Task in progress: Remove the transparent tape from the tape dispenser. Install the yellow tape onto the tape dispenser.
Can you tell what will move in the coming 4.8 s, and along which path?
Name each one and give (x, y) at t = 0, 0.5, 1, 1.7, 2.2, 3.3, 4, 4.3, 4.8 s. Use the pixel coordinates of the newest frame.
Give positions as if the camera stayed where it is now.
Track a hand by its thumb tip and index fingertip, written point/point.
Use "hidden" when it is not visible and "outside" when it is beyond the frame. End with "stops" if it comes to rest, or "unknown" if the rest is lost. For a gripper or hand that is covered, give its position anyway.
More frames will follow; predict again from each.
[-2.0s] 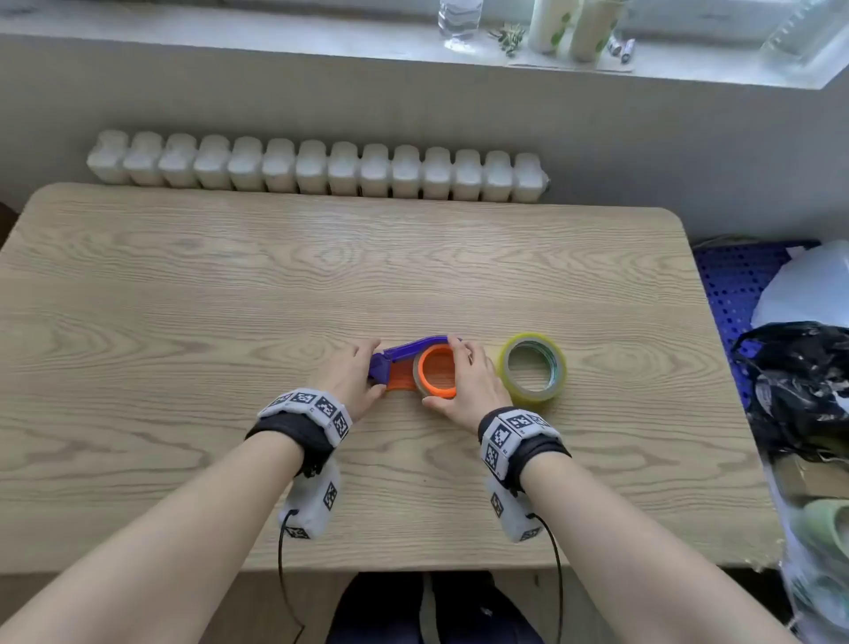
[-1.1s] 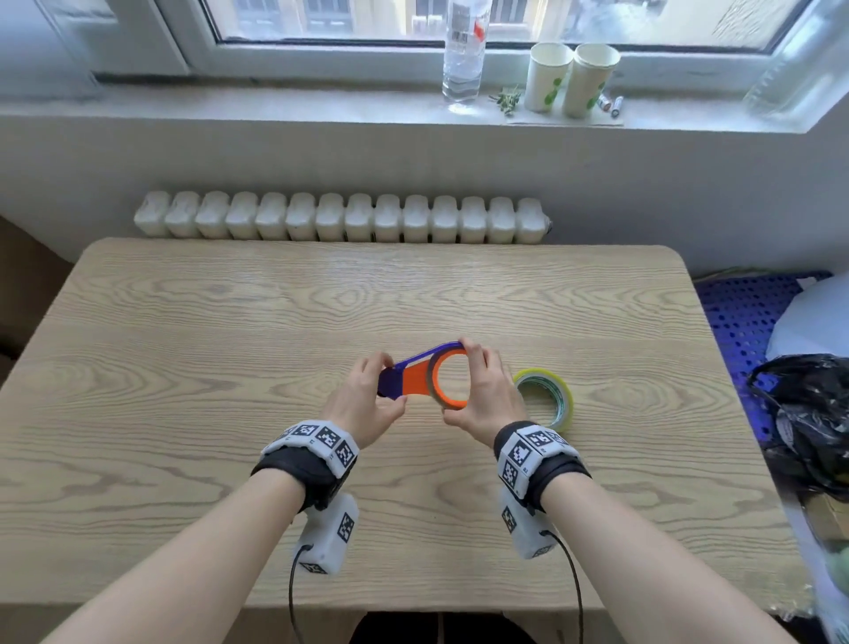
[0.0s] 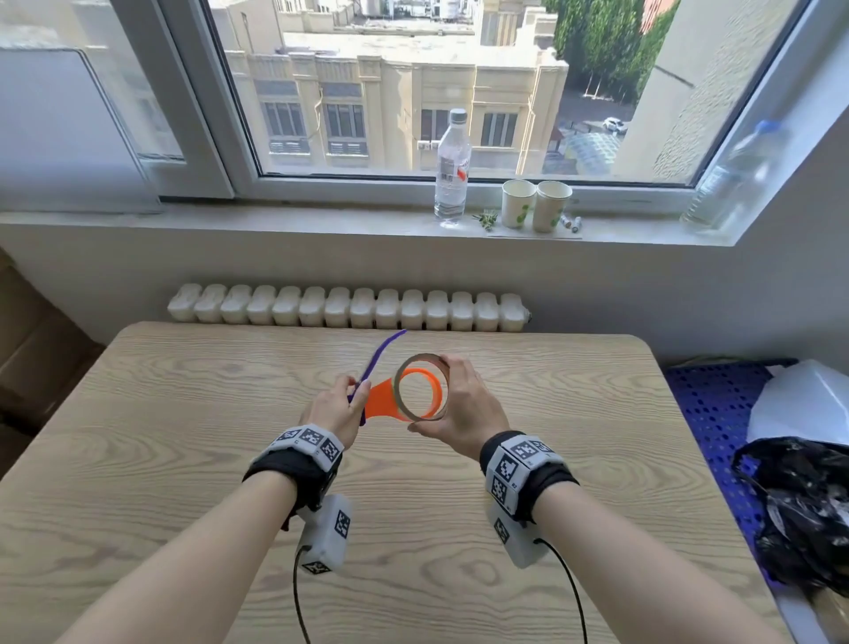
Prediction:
orange and purple tape dispenser: (393, 390) (349, 410) (366, 433) (424, 444) (437, 451) (432, 361) (435, 353) (434, 363) (440, 382)
transparent tape roll: (423, 388) (432, 434) (426, 513) (429, 519) stops
yellow tape roll: (519, 475) (519, 475) (519, 475) (522, 478) (518, 476) (463, 359) (462, 354) (461, 370) (465, 399)
left hand: (365, 380)/(354, 391) (321, 401)/(320, 416) (334, 429)/(339, 450) (394, 435)/(399, 453) (409, 441)/(415, 457) (411, 346)/(412, 342) (412, 337)/(424, 333) (411, 341)/(420, 349) (431, 353)/(428, 360)
right hand: (410, 424)/(441, 354) (417, 468)/(453, 403) (419, 552)/(435, 481) (489, 514)/(514, 449) (507, 509)/(528, 445) (449, 399)/(475, 324) (450, 396)/(476, 309) (450, 375)/(473, 316) (477, 374)/(477, 363)

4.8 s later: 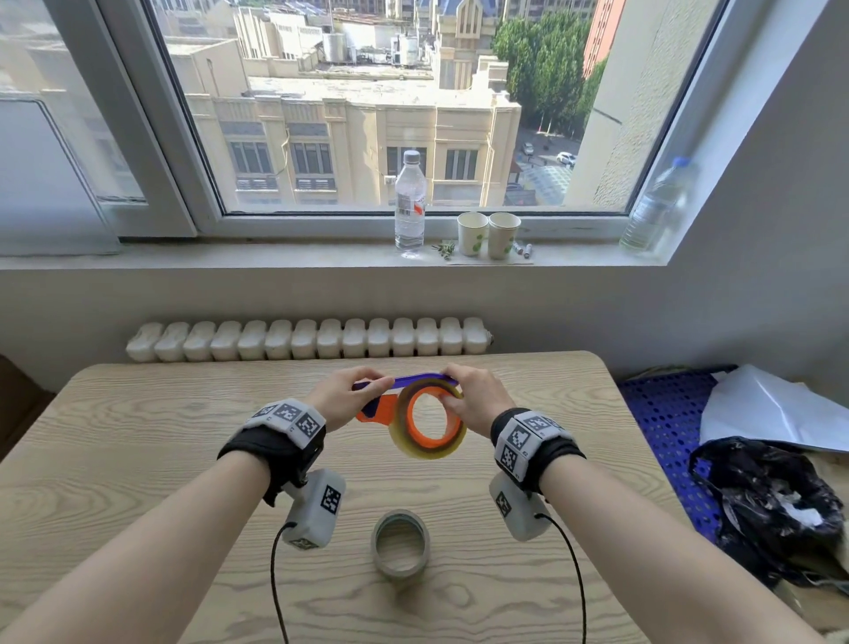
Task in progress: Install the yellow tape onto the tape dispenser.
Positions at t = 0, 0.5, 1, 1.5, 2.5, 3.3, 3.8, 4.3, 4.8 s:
orange and purple tape dispenser: (402, 404) (411, 365) (418, 339) (413, 336) (424, 332) (425, 336) stops
yellow tape roll: (427, 418) (421, 397) (412, 379) (409, 379) (424, 376) (414, 381) (412, 384) (416, 387) (416, 391)
left hand: (391, 376)/(390, 383) (406, 403)/(387, 386) (411, 376)/(426, 370) (416, 356)/(431, 352) (408, 356)/(428, 357) (411, 342)/(442, 361) (404, 343)/(441, 359) (413, 341)/(448, 364) (433, 419)/(440, 371)
right hand: (438, 394)/(438, 384) (439, 382)/(442, 373) (430, 380)/(436, 380) (431, 347)/(427, 360) (421, 326)/(417, 368) (416, 342)/(420, 370) (416, 345)/(417, 370) (421, 343)/(422, 376) (424, 343)/(424, 377)

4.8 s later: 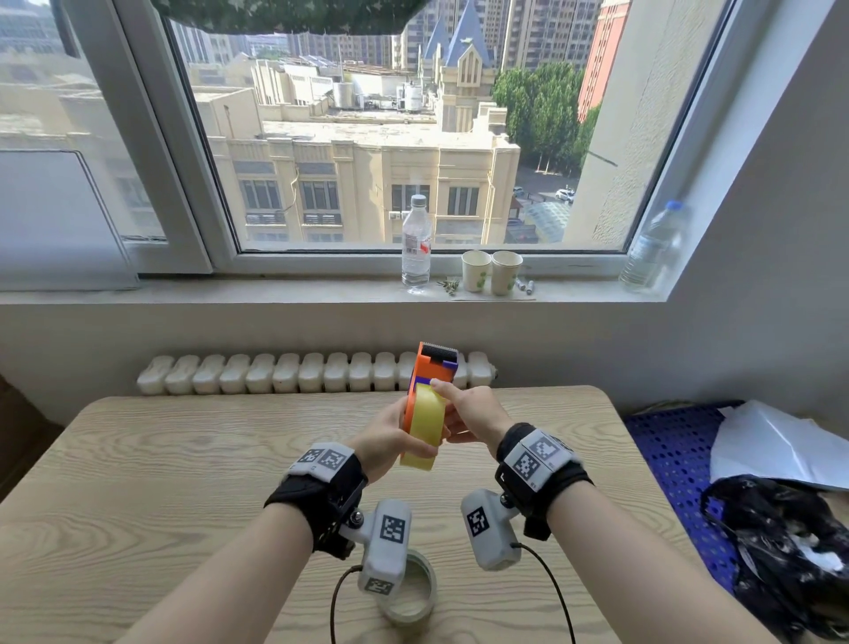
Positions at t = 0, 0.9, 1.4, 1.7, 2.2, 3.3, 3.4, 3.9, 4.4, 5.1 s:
orange and purple tape dispenser: (431, 377) (420, 379) (422, 403) (423, 413) (432, 410) (440, 408) (442, 408) (444, 417) (435, 399) (440, 382)
yellow tape roll: (424, 426) (420, 427) (408, 439) (404, 448) (406, 442) (413, 439) (413, 440) (417, 449) (404, 433) (412, 416)
left hand: (441, 455)/(447, 407) (437, 420)/(433, 409) (439, 433)/(433, 430) (436, 435)/(425, 438) (429, 412)/(422, 432) (441, 408)/(435, 427) (444, 410)/(435, 430) (444, 421)/(437, 435) (417, 394)/(413, 420) (414, 364)/(411, 402)
right hand: (432, 379)/(431, 413) (429, 383)/(427, 386) (415, 393)/(420, 391) (424, 379)/(423, 378) (448, 353)/(447, 358) (475, 355)/(477, 362) (478, 358)/(478, 367) (474, 373)/(479, 378) (484, 401)/(477, 383) (441, 423)/(435, 398)

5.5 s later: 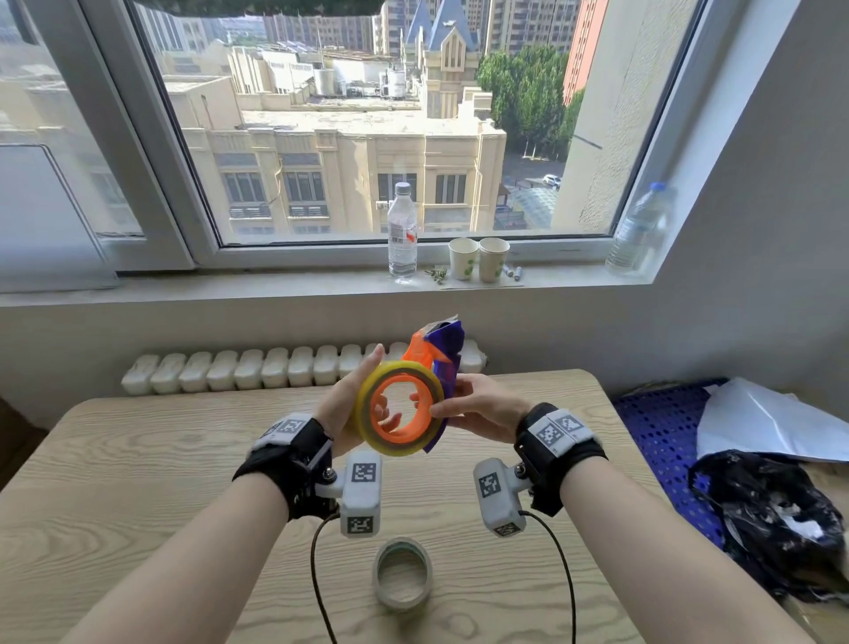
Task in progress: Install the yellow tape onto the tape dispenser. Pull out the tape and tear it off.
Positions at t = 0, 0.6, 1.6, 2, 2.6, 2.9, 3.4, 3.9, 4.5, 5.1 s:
orange and purple tape dispenser: (428, 374) (442, 364) (399, 392) (396, 405) (396, 413) stops
yellow tape roll: (399, 408) (413, 377) (364, 448) (350, 460) (340, 465) (348, 464) (343, 466) (341, 467) (337, 462) (339, 459)
left hand: (382, 346)/(388, 387) (388, 392)/(397, 389) (390, 433)/(393, 425) (379, 442)/(382, 435) (393, 418)/(382, 437) (403, 422)/(396, 437) (399, 423)/(389, 437) (399, 427)/(390, 437) (398, 419)/(386, 433) (399, 414)/(385, 431)
right hand: (428, 415)/(413, 393) (421, 374)/(440, 369) (441, 335)/(450, 344) (440, 345)/(438, 358) (452, 362)/(451, 369) (461, 361)/(457, 371) (455, 361)/(451, 366) (460, 363)/(456, 373) (448, 360)/(447, 366) (451, 359)/(446, 362)

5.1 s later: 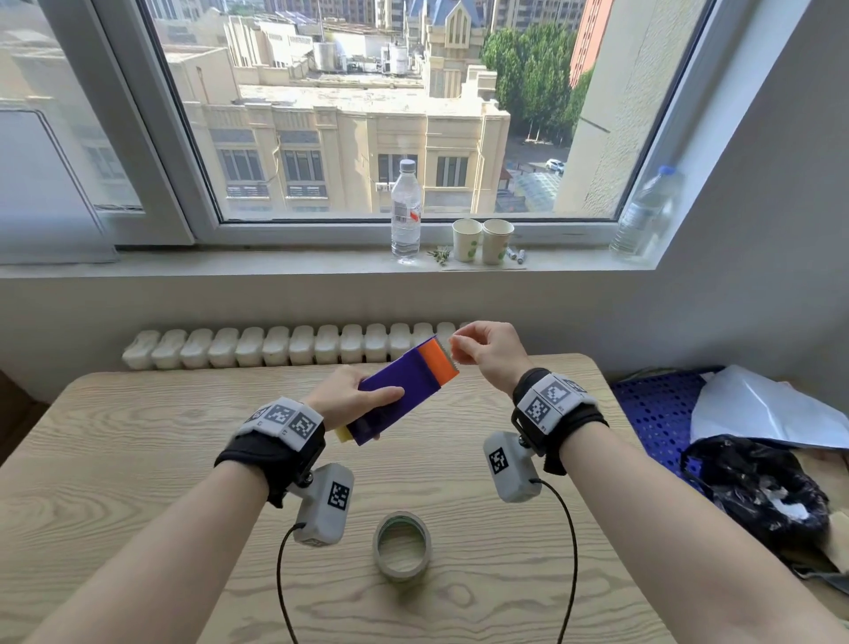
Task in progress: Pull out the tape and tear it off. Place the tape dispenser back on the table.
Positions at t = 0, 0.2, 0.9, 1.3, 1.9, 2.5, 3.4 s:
orange and purple tape dispenser: (401, 388) (400, 387) (381, 392) (384, 393) (384, 425) (380, 457) (387, 458)
yellow tape roll: (344, 433) (343, 432) (334, 444) (339, 445) (353, 428) (351, 457) (360, 460)
left hand: (403, 391)/(389, 406) (403, 389)/(389, 404) (385, 392)/(375, 413) (388, 399)/(379, 415) (383, 442)/(365, 449) (377, 478)/(363, 468) (375, 485)/(371, 460)
right hand: (455, 338)/(450, 341) (449, 341)/(445, 344) (452, 329)/(448, 332) (451, 337)/(447, 342) (438, 390)/(436, 397) (431, 451)/(429, 458) (424, 506)/(426, 512)

